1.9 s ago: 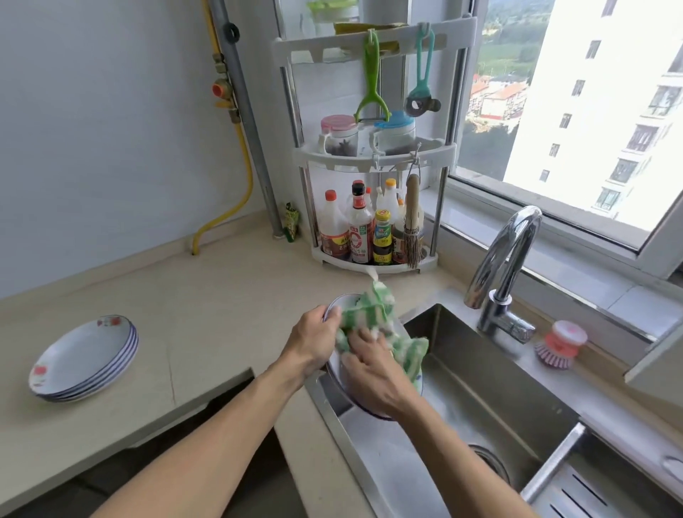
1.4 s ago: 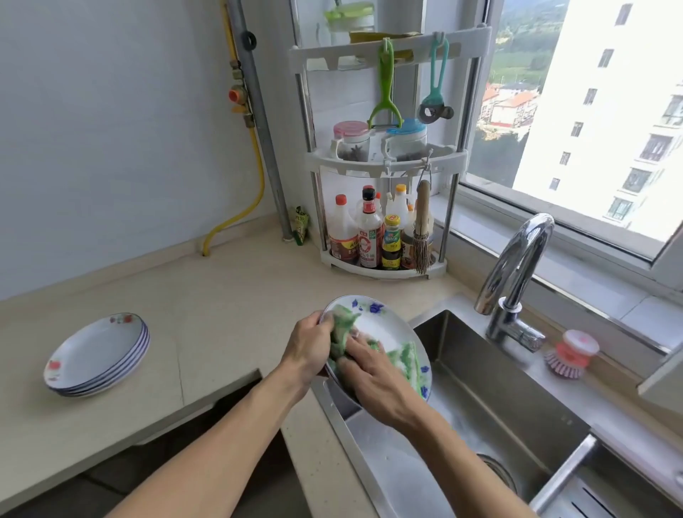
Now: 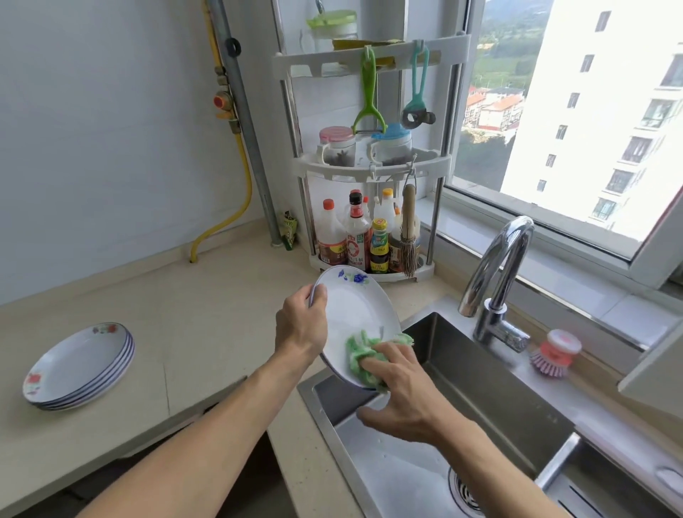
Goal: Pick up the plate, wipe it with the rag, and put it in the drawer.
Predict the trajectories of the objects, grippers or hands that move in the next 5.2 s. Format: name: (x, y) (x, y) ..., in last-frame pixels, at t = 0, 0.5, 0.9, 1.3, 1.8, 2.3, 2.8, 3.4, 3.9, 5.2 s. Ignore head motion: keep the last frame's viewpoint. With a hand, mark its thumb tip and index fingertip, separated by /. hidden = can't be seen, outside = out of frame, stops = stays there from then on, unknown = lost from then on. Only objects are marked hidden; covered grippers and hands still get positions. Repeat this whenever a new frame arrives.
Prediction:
white plate with blue flowers: (356, 326) (362, 323) (357, 328) (357, 314) (345, 314) (345, 318) (341, 341) (337, 324) (331, 325) (334, 328)
green and white rag: (371, 355) (351, 362) (361, 364) (366, 351) (354, 342) (345, 353) (355, 358) (341, 350) (340, 350) (355, 340)
left hand: (317, 283)/(324, 308) (317, 287)/(331, 301) (312, 291)/(320, 317) (331, 296)/(311, 288) (302, 304)/(310, 283) (305, 295)/(319, 298) (302, 306)/(311, 309) (296, 302)/(311, 289) (289, 298)/(306, 293) (287, 299)/(304, 283)
right hand: (355, 409)/(353, 369) (365, 393)/(338, 378) (377, 405)/(351, 374) (378, 385)/(366, 367) (363, 366)/(342, 351) (357, 387)/(336, 360) (374, 394)/(342, 367) (355, 380)/(323, 350) (351, 382)/(332, 377) (353, 360)/(337, 342)

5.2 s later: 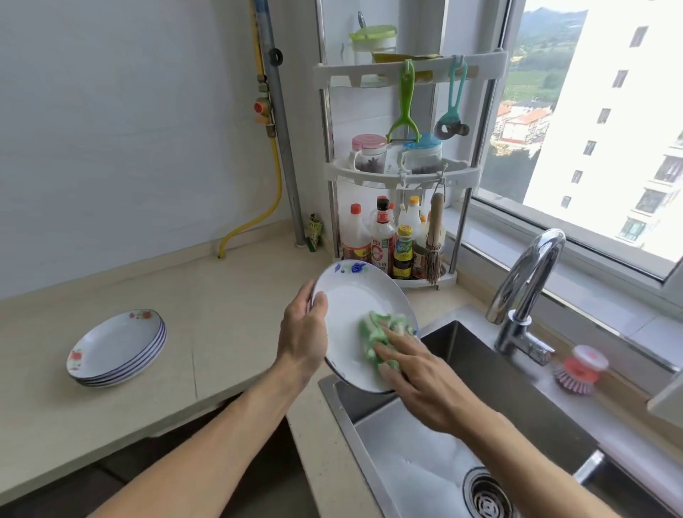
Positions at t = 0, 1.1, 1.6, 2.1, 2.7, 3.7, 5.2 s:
white plate with blue flowers: (364, 325) (369, 330) (393, 345) (382, 379) (384, 385) (378, 370) (366, 372)
green and white rag: (383, 337) (395, 376) (412, 376) (475, 336) (413, 344) (414, 327) (382, 309)
left hand: (322, 294)/(338, 280) (325, 288)/(341, 283) (393, 367)/(369, 329) (380, 388)/(389, 353) (403, 388)/(407, 342) (401, 371)/(406, 335) (385, 365)/(386, 323)
right hand: (381, 356)/(365, 339) (383, 396)/(380, 374) (425, 396)/(417, 387) (460, 349)/(459, 324) (412, 327)/(399, 320) (400, 306)/(394, 309) (385, 308)/(372, 296)

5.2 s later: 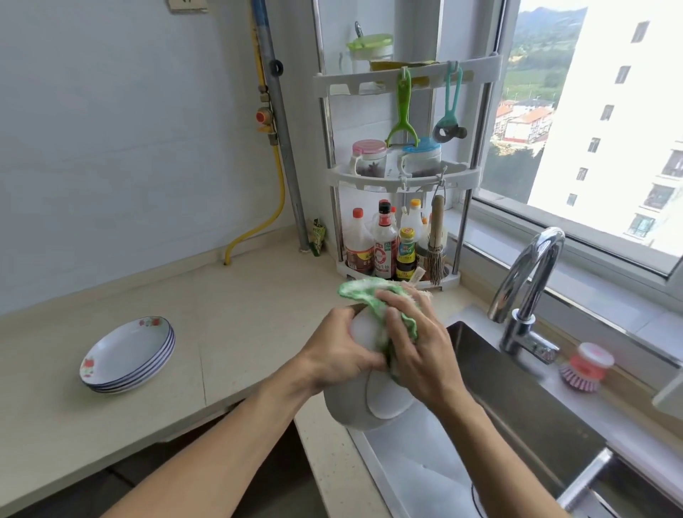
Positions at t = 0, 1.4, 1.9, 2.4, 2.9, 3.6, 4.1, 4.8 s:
white plate with blue flowers: (370, 372) (362, 370) (353, 369) (368, 386) (355, 369) (352, 330) (345, 370) (168, 372)
green and white rag: (384, 310) (395, 328) (378, 324) (409, 341) (374, 306) (375, 332) (367, 357) (218, 417)
left hand: (389, 365)/(389, 324) (378, 364)/(381, 316) (378, 360)/(373, 319) (385, 376)/(393, 340) (385, 355)/(377, 316) (361, 321)/(341, 301) (360, 346)/(347, 318) (170, 353)/(143, 342)
right hand: (388, 309)/(375, 298) (399, 290)/(379, 293) (374, 305)/(365, 288) (389, 292)/(404, 329) (376, 305)/(360, 288) (363, 332)/(366, 303) (360, 303)/(349, 279) (213, 365)/(218, 351)

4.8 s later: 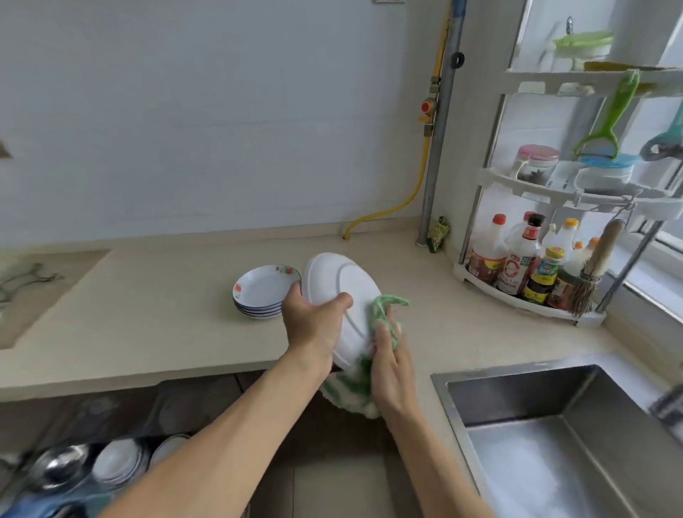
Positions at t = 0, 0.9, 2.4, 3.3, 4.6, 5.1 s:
white plate with blue flowers: (344, 311) outside outside outside outside outside
green and white rag: (368, 363) (56, 412) outside outside outside (154, 454)
left hand: (349, 296)/(330, 280) (50, 384)/(32, 384) outside outside outside (111, 433)/(117, 418)
right hand: (379, 318)/(372, 308) (50, 442)/(47, 402) outside outside (137, 515)/outside (158, 400)/(169, 415)

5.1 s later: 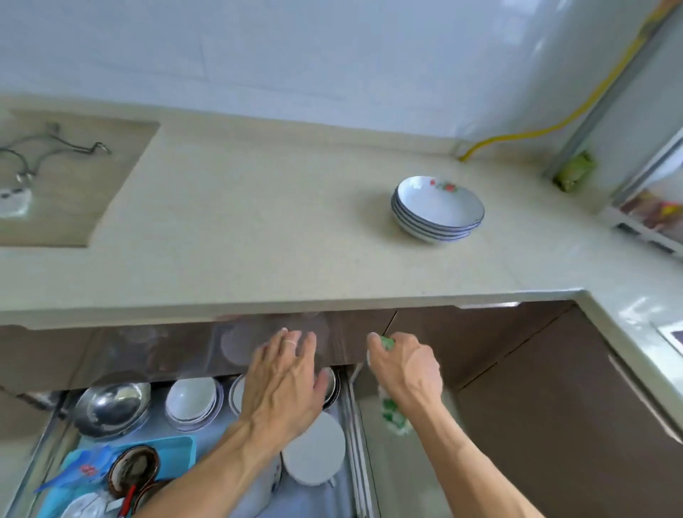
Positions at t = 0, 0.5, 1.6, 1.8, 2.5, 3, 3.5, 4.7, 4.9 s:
green and white rag: (392, 401) (514, 253) (508, 235) (526, 225) outside outside outside outside outside
white plate with red flowers: (440, 203) (440, 203) (444, 202) (460, 191) (668, 228) outside outside outside outside
left hand: (322, 373)/(302, 351) (439, 219)/(406, 221) (420, 210)/(405, 198) (436, 202)/(422, 192) (640, 233)/(608, 218) outside outside outside outside
right hand: (379, 333)/(384, 352) (496, 197)/(503, 222) (474, 202)/(487, 207) (494, 192)/(509, 199) outside outside outside outside outside

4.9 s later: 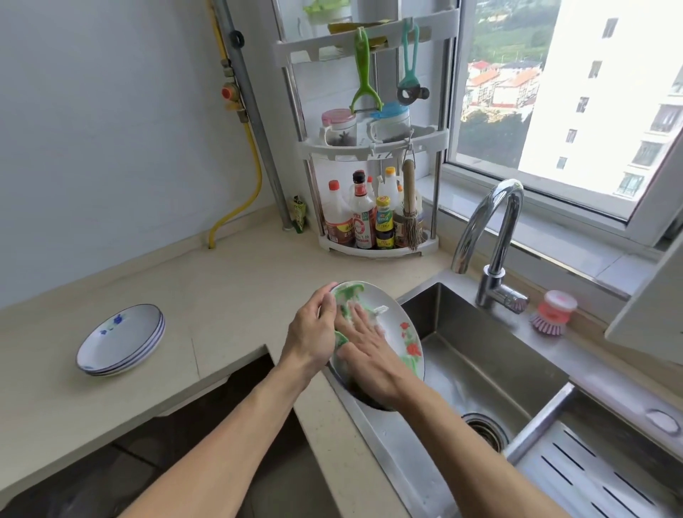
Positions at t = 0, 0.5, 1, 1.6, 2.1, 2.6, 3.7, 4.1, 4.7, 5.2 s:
green and white rag: (357, 320) (342, 354) (361, 371) (382, 343) (389, 371) (373, 347) (330, 342) (343, 359) (364, 348) (341, 332)
white plate with red flowers: (374, 344) (364, 329) (369, 307) (359, 309) (361, 316) (346, 310) (344, 324) (346, 328) (350, 329) (350, 306)
left hand: (325, 292)/(335, 281) (324, 280)/(335, 271) (315, 268)/(320, 257) (305, 276)/(318, 276) (311, 274)/(326, 284) (320, 327)/(308, 296) (301, 298)/(311, 287) (306, 297)/(319, 287) (311, 293)/(327, 291) (316, 301)/(317, 280)
right hand: (343, 340)/(329, 302) (348, 373)/(315, 343) (385, 368)/(346, 337) (389, 377)/(359, 341) (396, 380)/(366, 340) (383, 358)/(376, 357) (309, 424)/(316, 339) (345, 428)/(337, 357) (395, 380)/(369, 359) (371, 373)/(339, 337)

